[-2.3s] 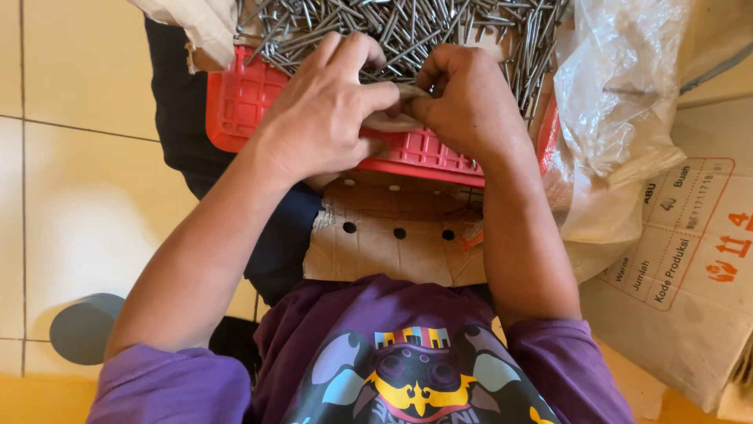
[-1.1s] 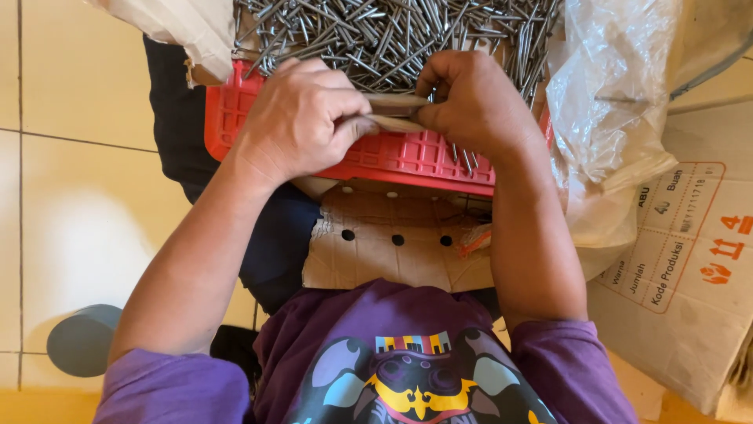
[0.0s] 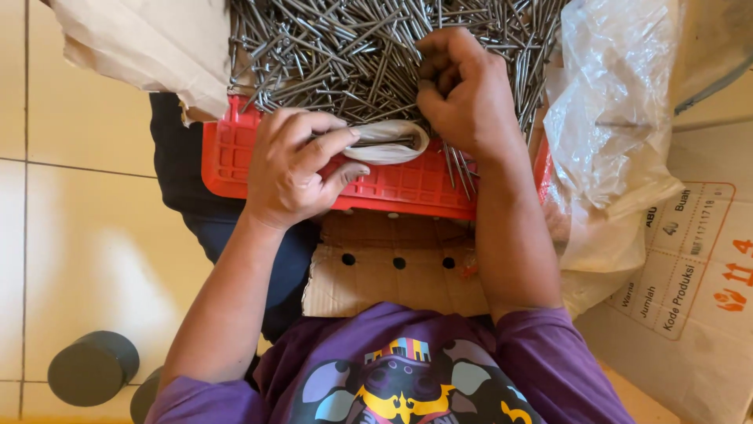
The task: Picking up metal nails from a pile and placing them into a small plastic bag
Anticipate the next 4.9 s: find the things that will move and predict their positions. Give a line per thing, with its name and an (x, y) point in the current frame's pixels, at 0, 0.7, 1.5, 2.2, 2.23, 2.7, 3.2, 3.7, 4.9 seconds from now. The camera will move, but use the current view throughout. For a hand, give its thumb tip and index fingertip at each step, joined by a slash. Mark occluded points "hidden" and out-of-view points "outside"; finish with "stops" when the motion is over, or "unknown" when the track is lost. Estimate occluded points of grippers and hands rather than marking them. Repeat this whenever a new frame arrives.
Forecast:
metal nail: hidden hidden hidden (398, 107) (398, 107) (400, 86) (409, 114) (388, 126) hidden
left hand: (370, 171)/(355, 130) (367, 166)/(339, 138) (371, 159)/(373, 95) (377, 179)/(359, 71) (373, 178)/(359, 72) (373, 162)/(360, 75) (363, 161)/(361, 74) (370, 156)/(360, 73) (355, 155)/(361, 72)
right hand: (430, 89)/(416, 52) (444, 110)/(440, 103) (402, 146)/(397, 115) (421, 116)/(414, 91) (421, 117)/(414, 93) (440, 86)/(437, 78) (436, 97)/(445, 94) (402, 117)/(409, 114) (417, 132)/(414, 122)

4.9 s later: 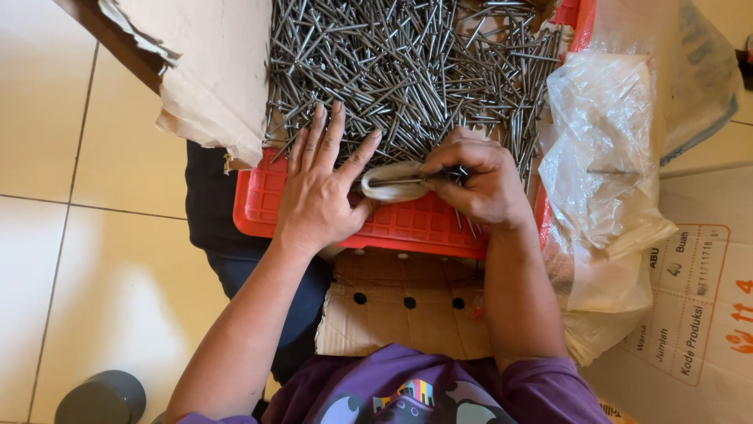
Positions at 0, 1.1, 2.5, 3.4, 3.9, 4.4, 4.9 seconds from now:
metal nail: hidden hidden hidden (434, 164) (418, 160) (403, 175) (397, 174)
left hand: (371, 200)/(379, 130) (372, 202)/(379, 129) (380, 200)/(378, 130) (391, 213)/(387, 179) (394, 201)/(395, 201) (374, 200)/(364, 165) (371, 186)/(360, 167)
right hand: (428, 179)/(425, 172) (443, 139)/(442, 135) (448, 173)/(436, 169) (437, 165)/(460, 146) (429, 158)/(439, 152) (419, 175)/(427, 167) (416, 171)/(423, 169)

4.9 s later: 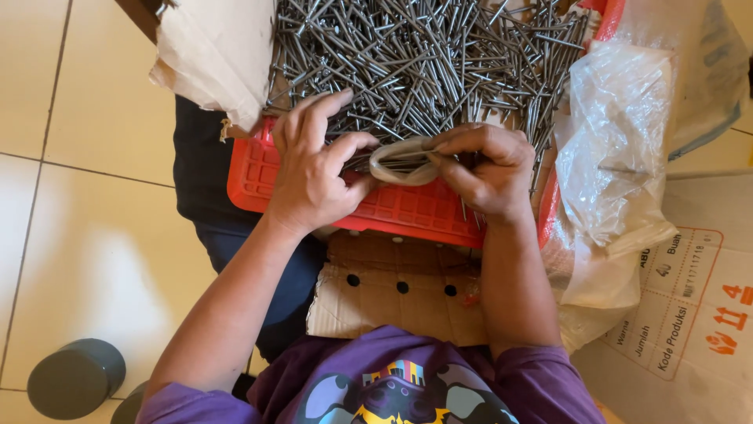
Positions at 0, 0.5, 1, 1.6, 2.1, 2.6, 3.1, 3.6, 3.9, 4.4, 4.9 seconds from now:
metal nail: hidden hidden hidden hidden hidden (468, 122) (428, 152) (407, 163) hidden hidden hidden
left hand: (378, 166)/(370, 145) (386, 177)/(371, 156) (373, 177)/(370, 156) (391, 180)/(390, 139) (388, 180)/(380, 140) (381, 181)/(390, 106) (389, 181)/(390, 109) (391, 180)/(390, 109) (382, 177)/(389, 109) (380, 181)/(404, 115) (400, 192)/(417, 115)
right hand: (431, 153)/(439, 151) (417, 172)/(418, 159) (451, 178)/(434, 155) (449, 130)/(446, 117) (463, 130)/(446, 111) (459, 131)/(504, 72) (439, 151)/(447, 144) (420, 164)/(422, 160) (425, 190)/(419, 159) (455, 142)/(447, 128) (445, 125)/(447, 116)

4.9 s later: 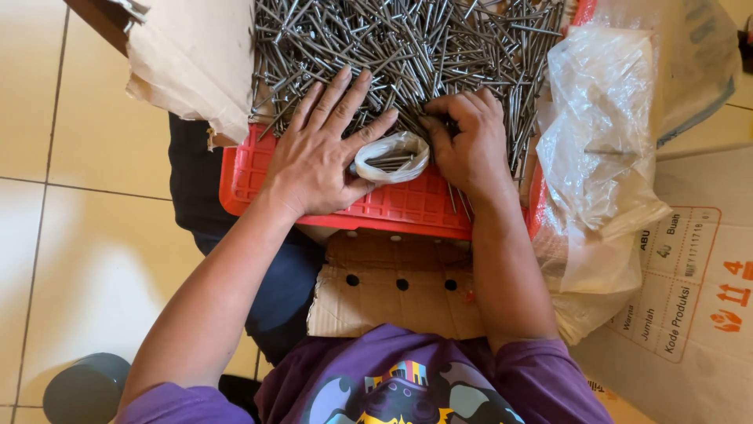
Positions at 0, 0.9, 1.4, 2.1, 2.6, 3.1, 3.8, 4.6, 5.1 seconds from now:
metal nail: hidden (448, 111) (426, 127) (392, 154) (388, 156) hidden hidden hidden hidden
left hand: (387, 187)/(397, 110) (371, 176)/(399, 120) (369, 176)/(397, 122) (373, 173)/(395, 120) (373, 174)/(394, 122) (367, 179)/(395, 124) (371, 177)/(394, 123) (365, 154)/(380, 131) (380, 188)/(378, 131)
right hand: (427, 118)/(429, 110) (429, 128)/(464, 68) (420, 133)/(436, 98) (403, 153)/(412, 147) (401, 160)/(398, 140) (411, 163)/(405, 162) (416, 174)/(411, 170) (422, 178)/(401, 149) (416, 129)/(418, 125)

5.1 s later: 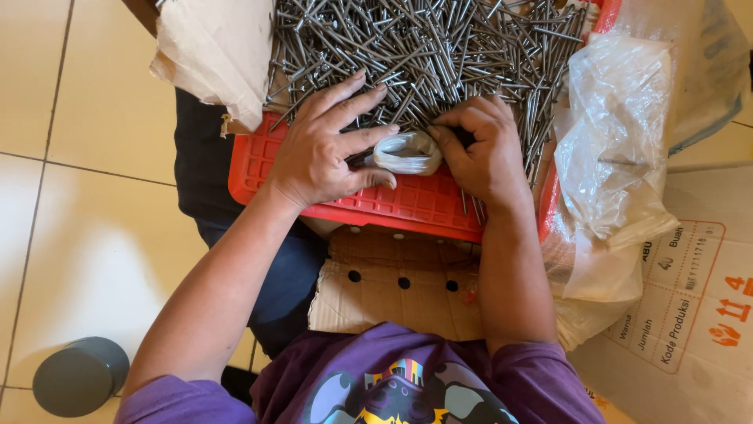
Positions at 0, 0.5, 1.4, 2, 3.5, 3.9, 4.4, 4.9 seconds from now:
metal nail: hidden hidden (439, 113) (406, 151) hidden hidden hidden hidden
left hand: (396, 185)/(396, 127) (396, 177)/(403, 107) (405, 180)/(400, 93) (393, 173)/(400, 95) (380, 165)/(378, 167) (385, 156)/(375, 165) (401, 186)/(374, 86) (404, 190)/(419, 105)
right hand: (433, 127)/(436, 124) (455, 121)/(454, 92) (464, 120)/(463, 111) (428, 145)/(425, 140) (431, 143)/(431, 134) (437, 144)/(439, 137) (451, 126)/(452, 101) (438, 123)/(446, 108)

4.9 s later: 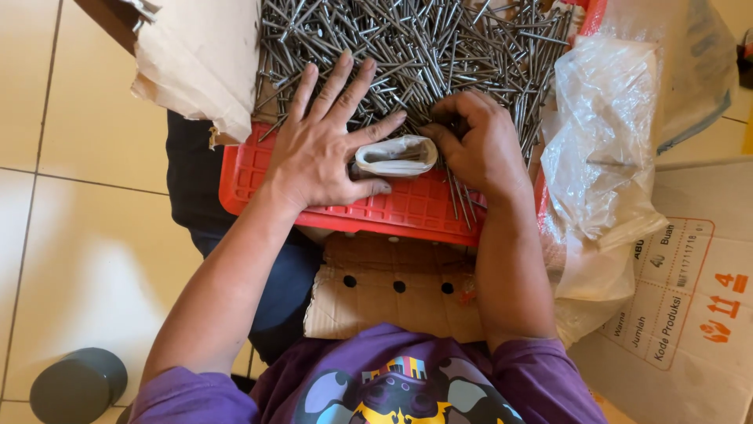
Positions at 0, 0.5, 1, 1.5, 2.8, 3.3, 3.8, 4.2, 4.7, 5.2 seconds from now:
metal nail: hidden (447, 103) (423, 143) (386, 153) hidden hidden hidden hidden hidden hidden
metal nail: hidden hidden hidden hidden hidden hidden hidden hidden (447, 107) (414, 150)
left hand: (394, 195)/(407, 111) (384, 189)/(406, 114) (392, 185)/(407, 118) (392, 180)/(404, 119) (384, 172)/(401, 128) (386, 174)/(400, 113) (386, 195)/(401, 106) (394, 171)/(379, 142) (393, 176)/(386, 91) (388, 170)/(391, 93)
right hand: (426, 128)/(434, 113) (463, 104)/(466, 100) (448, 123)/(455, 122) (402, 144)/(404, 140) (420, 150)/(421, 123) (431, 130)/(426, 113) (437, 140)/(436, 115) (446, 131)/(435, 108) (474, 114)/(466, 105) (448, 140)/(443, 139)

